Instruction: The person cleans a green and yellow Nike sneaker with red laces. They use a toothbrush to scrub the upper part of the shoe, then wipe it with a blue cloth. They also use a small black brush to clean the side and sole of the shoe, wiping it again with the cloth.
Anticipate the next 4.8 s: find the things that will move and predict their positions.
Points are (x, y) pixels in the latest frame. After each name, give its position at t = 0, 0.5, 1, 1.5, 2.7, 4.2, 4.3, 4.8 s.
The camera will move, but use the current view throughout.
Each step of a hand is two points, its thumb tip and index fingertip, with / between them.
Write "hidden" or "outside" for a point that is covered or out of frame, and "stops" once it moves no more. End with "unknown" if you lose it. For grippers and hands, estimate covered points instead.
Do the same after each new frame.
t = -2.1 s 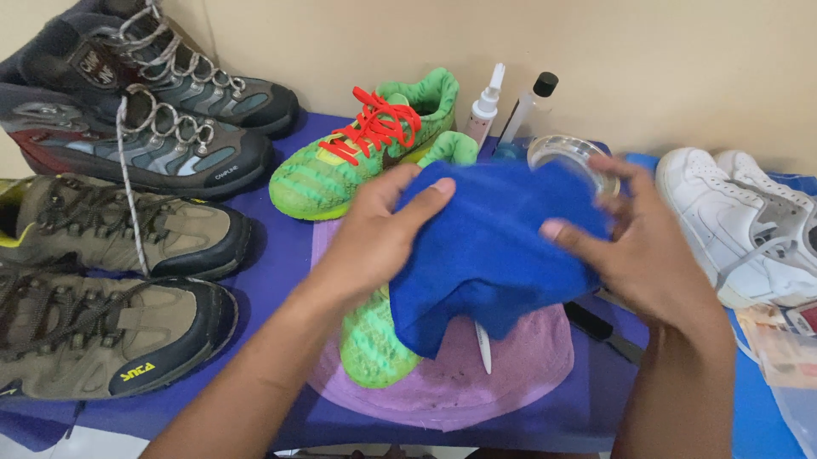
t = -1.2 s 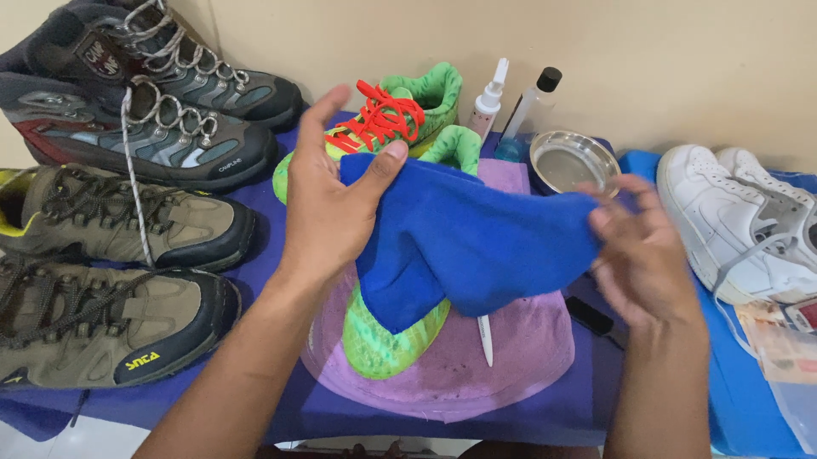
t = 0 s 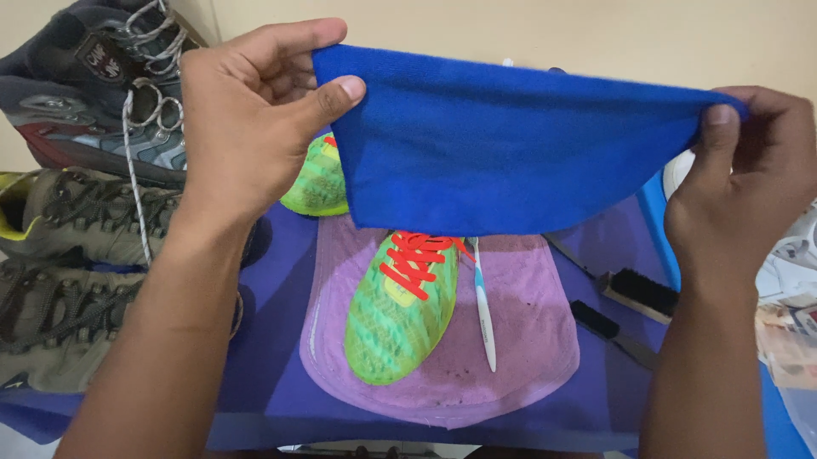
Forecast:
blue cloth: (498, 143) (513, 113) (503, 172) (500, 261) (532, 321) stops
green sneaker with red laces: (408, 280) (408, 280) (408, 280) (408, 280) (408, 280) (419, 249) (417, 251) (417, 230)
small black brush with handle: (609, 331) (609, 331) (609, 331) (609, 331) hidden (660, 366) (660, 369) (642, 301)
left hand: (363, 82)/(342, 26) outside/(303, 44) (342, 59)/(345, 81) (510, 152)/(505, 153) (415, 158)/(412, 147) (435, 212)/(422, 178) (430, 208)/(428, 193) (366, 193)/(382, 196)
right hand: (732, 103)/(724, 102) (761, 81)/(734, 141) (681, 129)/(676, 154) (521, 179)/(527, 179) (595, 398)/(554, 363) (637, 363)/(630, 347) (635, 373)/(630, 346) (647, 328)/(664, 317)

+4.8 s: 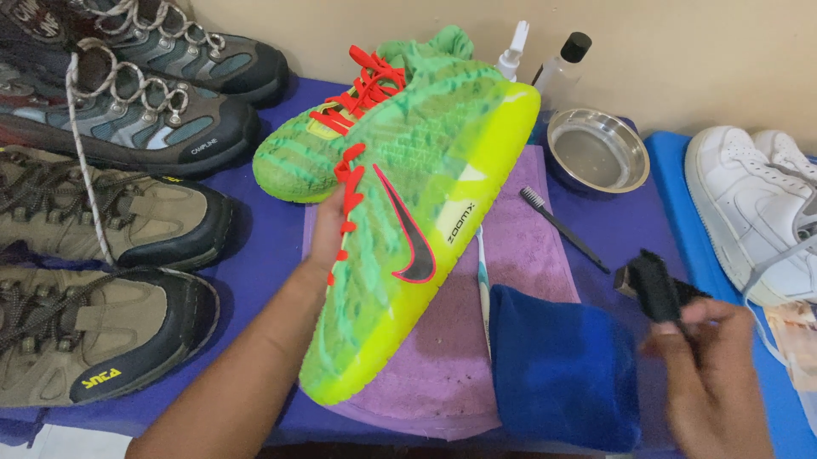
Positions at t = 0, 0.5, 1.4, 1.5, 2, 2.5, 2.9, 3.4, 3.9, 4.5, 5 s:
green sneaker with red laces: (415, 223) (436, 251) (438, 251) (435, 247) (436, 250) (411, 254) (412, 253) (416, 258) (404, 226) (407, 260) (410, 223)
small black brush with handle: (661, 300) (577, 225) (546, 235) (548, 231) (530, 223) (617, 180) (615, 151) (592, 177) (597, 187) (475, 260) (495, 252)
left hand: (359, 176)/(376, 178) (406, 200)/(426, 196) (419, 192)/(440, 185) (417, 200)/(436, 192) (413, 193)/(413, 141) (397, 191)/(413, 164) (396, 185)/(409, 165) (401, 187)/(413, 157) (374, 185)/(377, 107) (428, 207)/(396, 162) (412, 211)/(429, 166)
right hand: (664, 329)/(683, 317) (504, 238)/(532, 211) (496, 248)/(543, 211) (499, 243)/(541, 206) (529, 244)/(513, 224) (621, 195)/(627, 175) (624, 178)/(628, 158) (598, 211)/(603, 185) (631, 201)/(611, 180) (463, 253)/(479, 247) (483, 247)/(502, 238)

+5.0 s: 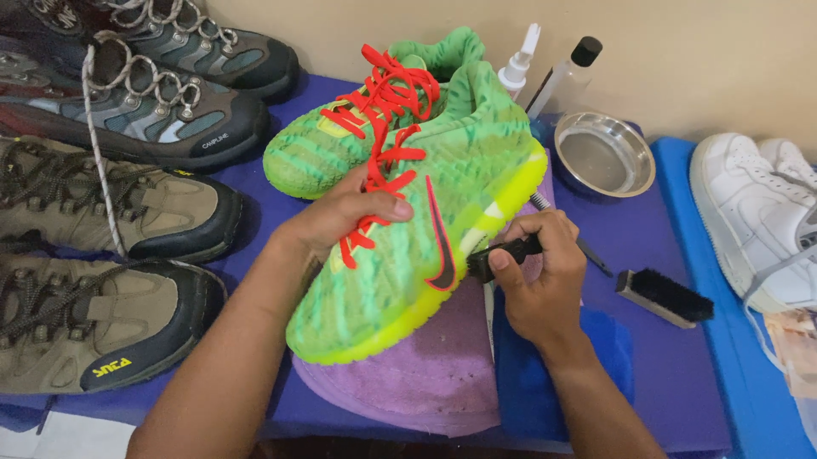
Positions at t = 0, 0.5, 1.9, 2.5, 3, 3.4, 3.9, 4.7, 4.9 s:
green sneaker with red laces: (419, 223) (421, 235) (427, 237) (426, 232) (421, 216) (422, 217) (423, 215) (433, 256) (431, 261)
small black brush with handle: (504, 255) (489, 258) (498, 281) (431, 343) (428, 350) (426, 354) (431, 354) (539, 260) (522, 272)
left hand: (420, 211)/(437, 167) (400, 174)/(430, 181) (406, 182)/(438, 185) (402, 177)/(436, 177) (389, 157)/(433, 165) (391, 159)/(431, 157) (391, 155)/(437, 160) (408, 189)/(450, 197) (414, 197)/(452, 213)
right hand: (490, 249)/(509, 240) (461, 254)/(498, 243) (451, 278)/(514, 267) (387, 362)/(435, 328) (385, 350)/(442, 349) (384, 358)/(445, 355) (385, 356)/(449, 351) (496, 235)/(545, 246) (479, 256)/(518, 255)

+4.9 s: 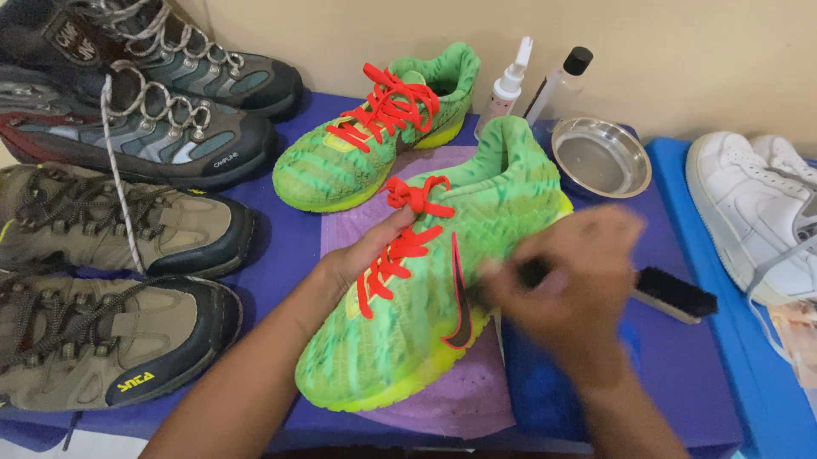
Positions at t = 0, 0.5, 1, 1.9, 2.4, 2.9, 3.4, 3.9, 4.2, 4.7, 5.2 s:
small black brush with handle: (523, 274) (583, 234) (518, 297) (595, 228) (586, 235) (559, 269) (588, 249) (599, 198) (596, 219) (481, 339) (508, 295)
left hand: (415, 207)/(453, 221) (406, 208)/(436, 202) (406, 204)/(434, 188) (416, 207)/(453, 216) (398, 199)/(430, 192) (399, 199)/(432, 197) (395, 204)/(424, 201) (404, 200)/(431, 189) (400, 200)/(433, 198) (401, 187)/(436, 181) (409, 187)/(455, 188)
right hand: (481, 261)/(519, 258) (571, 199)/(594, 221) (478, 286)/(512, 284) (579, 197)/(596, 216) (582, 201)/(590, 224) (528, 249)/(556, 254) (585, 215)/(594, 237) (579, 170)/(594, 195) (584, 186)/(601, 206) (453, 314)/(478, 321) (487, 265)/(512, 281)

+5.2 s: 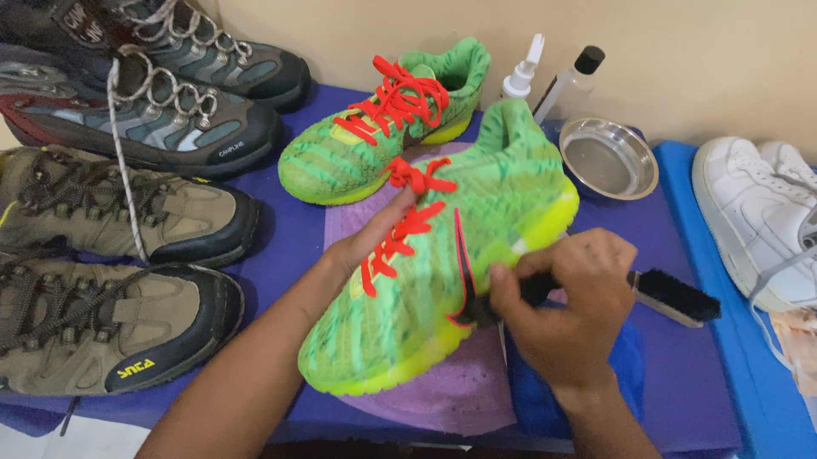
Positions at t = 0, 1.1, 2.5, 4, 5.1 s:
green sneaker with red laces: (442, 252) (441, 257) (438, 265) (432, 272) (468, 225)
small black brush with handle: (517, 295) (535, 280) (575, 269) (615, 213) (515, 281)
left hand: (420, 183)/(464, 187) (425, 189)/(463, 186) (415, 193)/(449, 190) (427, 198)/(455, 214) (405, 184)/(441, 187)
right hand: (497, 264)/(521, 281) (501, 254)/(524, 269) (570, 230)/(584, 256) (600, 180)/(611, 207) (550, 246)/(511, 252)

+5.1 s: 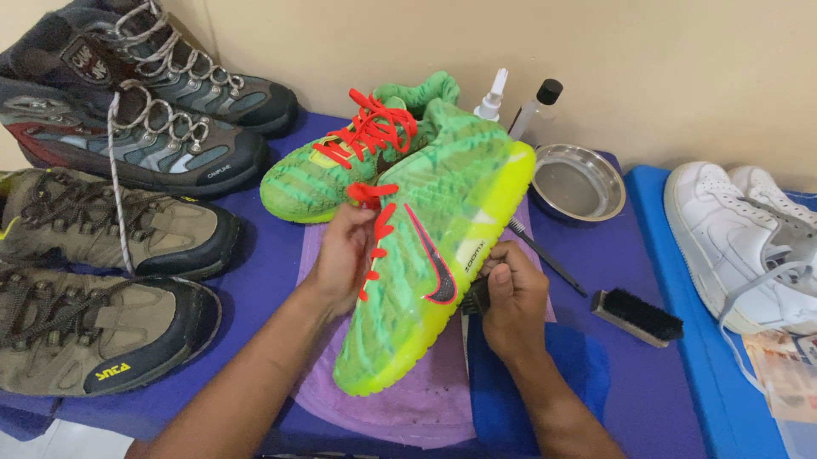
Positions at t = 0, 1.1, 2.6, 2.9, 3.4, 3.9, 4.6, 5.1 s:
green sneaker with red laces: (434, 242) (437, 225) (440, 231) (437, 232) (452, 238) (430, 253) stops
small black brush with handle: (477, 297) (477, 296) (398, 391) (443, 374) (524, 325) (582, 252) (527, 269) (444, 340)
left hand: (374, 203)/(410, 207) (424, 202)/(422, 173) (434, 206)/(425, 173) (430, 200)/(416, 171) (440, 225)/(428, 171) (425, 255)/(425, 181) (436, 243)/(432, 183) (438, 236)/(433, 185)
right hand: (506, 263)/(477, 269) (461, 303)/(486, 279) (355, 392)/(401, 394) (409, 371)/(447, 357) (492, 308)/(522, 312) (560, 232)/(591, 241) (492, 245)/(538, 254) (397, 331)/(441, 327)

